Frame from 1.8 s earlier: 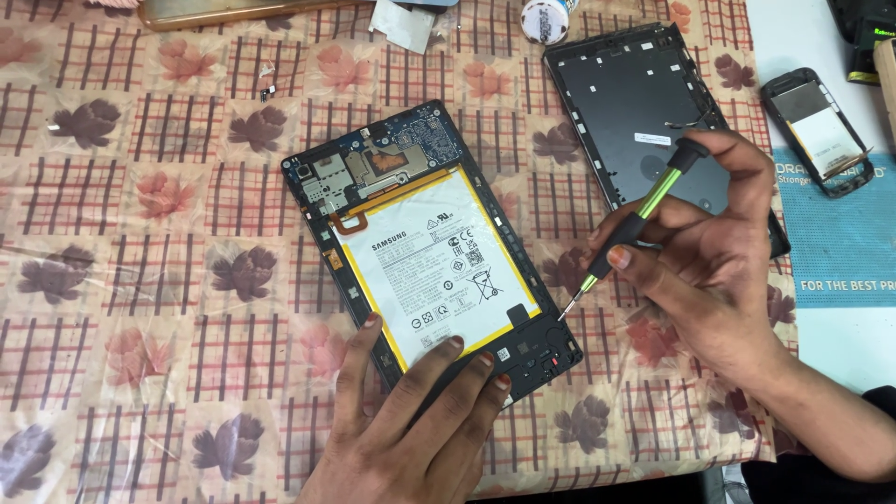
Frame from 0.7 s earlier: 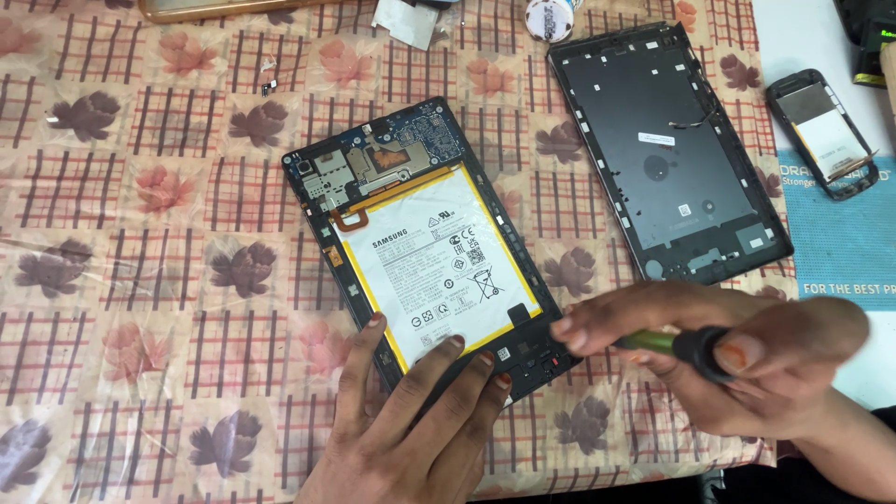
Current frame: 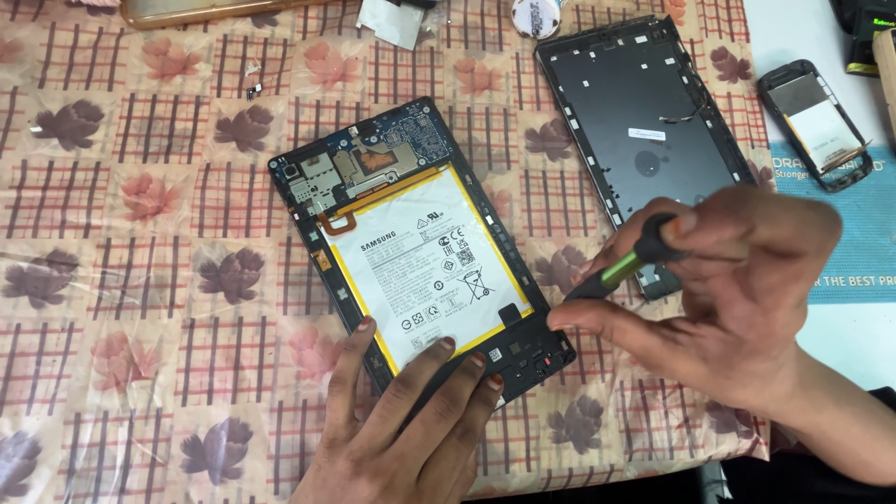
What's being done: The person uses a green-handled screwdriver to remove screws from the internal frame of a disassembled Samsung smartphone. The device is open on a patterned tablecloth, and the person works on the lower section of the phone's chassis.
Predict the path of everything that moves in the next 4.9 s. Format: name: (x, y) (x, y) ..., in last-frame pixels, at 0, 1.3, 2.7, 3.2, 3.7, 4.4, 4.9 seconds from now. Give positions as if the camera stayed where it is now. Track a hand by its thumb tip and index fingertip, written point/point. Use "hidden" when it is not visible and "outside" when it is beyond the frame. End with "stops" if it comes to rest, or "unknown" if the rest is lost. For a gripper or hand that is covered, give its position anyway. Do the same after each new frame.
green and black screwdriver: (613, 273) (630, 343) (609, 331) (630, 323) (654, 212) (737, 129) (746, 127)
left hand: (469, 419)/(483, 385) (473, 425)/(483, 384) (473, 419)/(490, 373) (471, 421)/(488, 373) (470, 423)/(483, 382) (474, 427)/(477, 404) (473, 428)/(476, 405)
right hand: (595, 312)/(701, 223) (621, 373)/(653, 353) (610, 350)/(628, 305) (634, 341)/(637, 301) (657, 232)/(761, 125) (721, 151)/(847, 76) (720, 156)/(863, 59)

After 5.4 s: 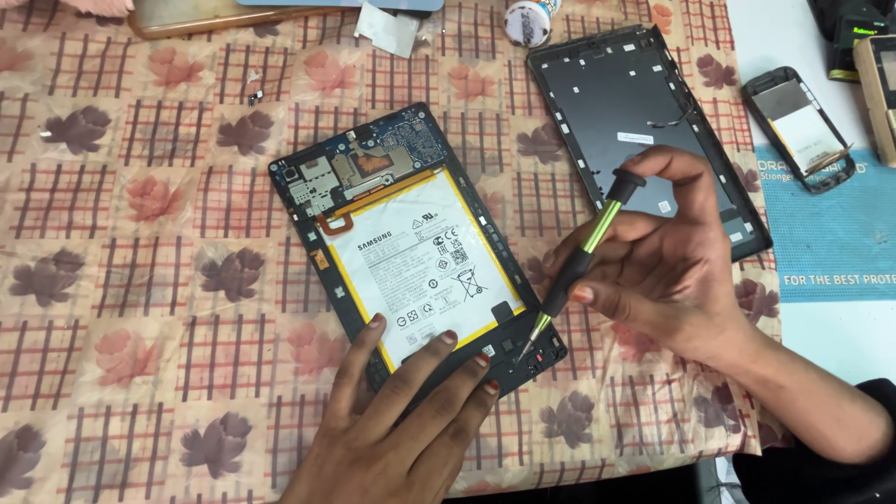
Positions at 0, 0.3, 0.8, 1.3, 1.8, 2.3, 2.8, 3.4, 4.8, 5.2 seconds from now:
green and black screwdriver: (584, 255) (595, 243) (602, 241) (623, 272) (628, 345) (619, 333) (635, 330) (633, 341) (639, 370) (634, 336)
right hand: (587, 282)/(634, 173) (594, 269)/(649, 160) (600, 267)/(659, 164) (613, 301)/(707, 208) (604, 361)/(651, 321) (618, 362)/(649, 318) (620, 360)/(691, 307) (621, 378)/(694, 327) (589, 399)/(619, 366) (599, 366)/(686, 304)

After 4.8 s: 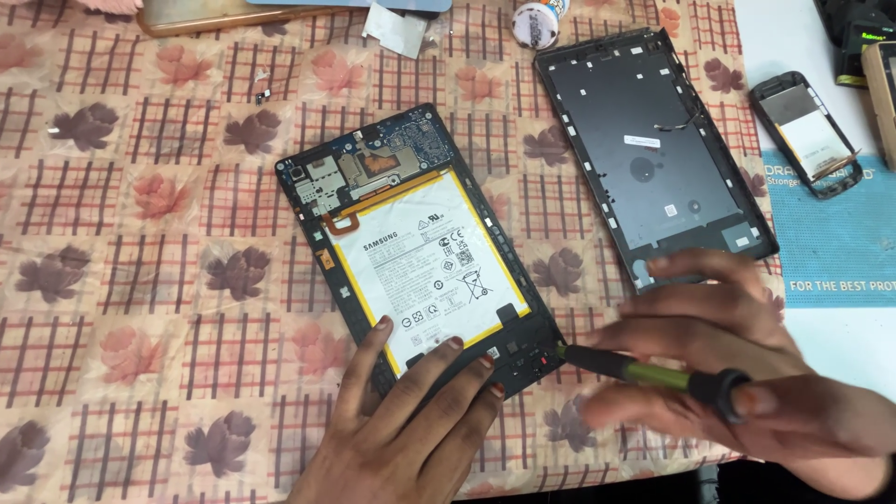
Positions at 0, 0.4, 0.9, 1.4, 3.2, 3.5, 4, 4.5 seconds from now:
green and black screwdriver: (644, 374) (639, 340) (630, 388) (621, 358) (719, 133) (725, 137) (592, 264) (589, 277)
right hand: (593, 403)/(624, 370) (604, 369)/(693, 309) (664, 417)/(589, 354) (663, 371)/(582, 328) (700, 158)/(827, 86) (687, 169)/(838, 66) (593, 299)/(650, 183) (590, 310)/(636, 192)

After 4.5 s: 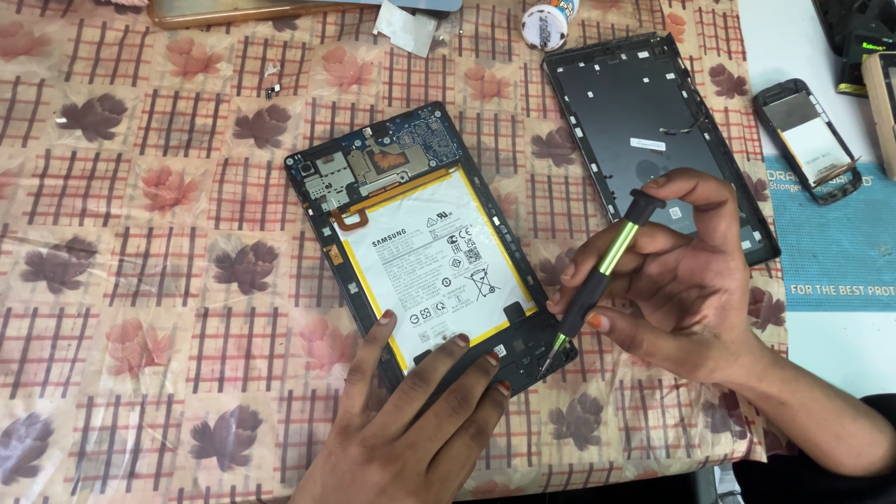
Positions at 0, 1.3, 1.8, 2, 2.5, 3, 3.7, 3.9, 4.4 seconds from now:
green and black screwdriver: (599, 276) (599, 277) (628, 340) (636, 375) (635, 378) (621, 371) (627, 392) (635, 409) (637, 405)
right hand: (599, 309)/(649, 193) (598, 311)/(648, 199) (610, 376)/(686, 293) (609, 414)/(587, 339) (708, 364)/(603, 363) (632, 399)/(616, 354) (656, 411)/(607, 383) (711, 426)/(595, 379) (702, 414)/(611, 365)

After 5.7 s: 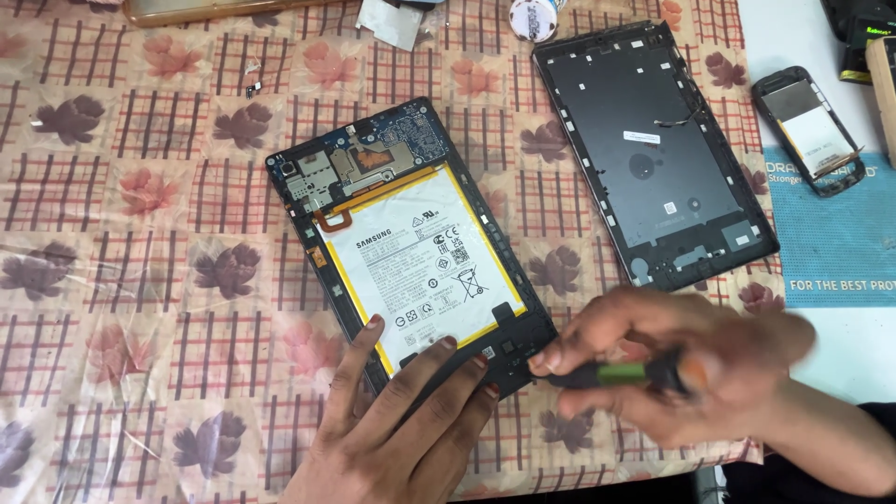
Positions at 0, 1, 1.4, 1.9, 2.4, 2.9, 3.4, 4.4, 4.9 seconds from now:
green and black screwdriver: (612, 374) (592, 461) (607, 331) (614, 355) (623, 382) (615, 405) (615, 442) (621, 419) (600, 446)
right hand: (657, 392)/(589, 358) (751, 491)/(586, 411) (587, 363)/(669, 284) (578, 396)/(644, 328) (654, 415)/(622, 357) (691, 414)/(572, 391) (678, 460)/(555, 425) (704, 439)/(572, 409) (685, 458)/(567, 413)

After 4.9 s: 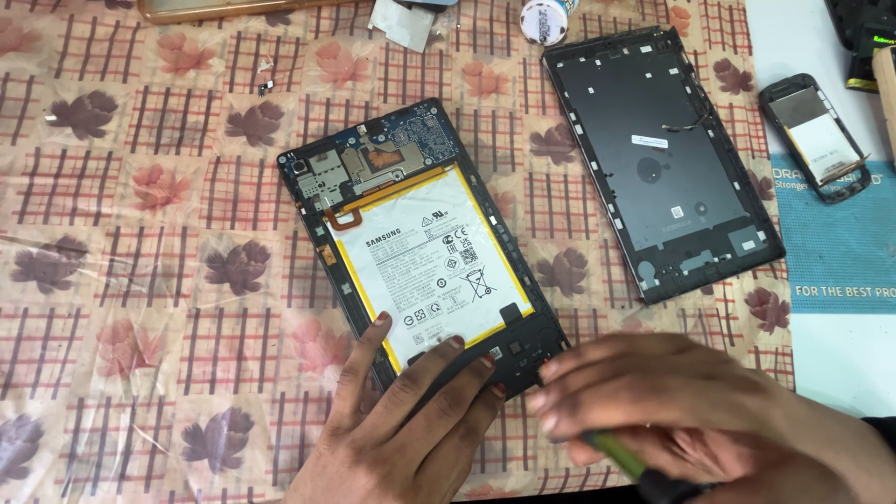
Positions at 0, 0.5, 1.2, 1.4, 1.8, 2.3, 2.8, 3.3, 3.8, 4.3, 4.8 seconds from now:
green and black screwdriver: (613, 447) (688, 271) (735, 135) (740, 138) (750, 142) (634, 275) (618, 279) stops
left hand: (469, 426)/(483, 401) (474, 437)/(479, 406) (421, 420)/(443, 375) (424, 419)/(444, 374) (443, 427)/(454, 378) (484, 445)/(483, 405) (478, 429)/(483, 412) stops
right hand: (701, 460)/(579, 413) (672, 268)/(809, 192) (711, 156)/(863, 106) (715, 153)/outside (724, 160)/outside (624, 291)/(710, 188) (610, 296)/(691, 198) (606, 302)/(684, 203) (612, 297)/(692, 202) (615, 299)/(687, 201) (616, 297)/(685, 192)

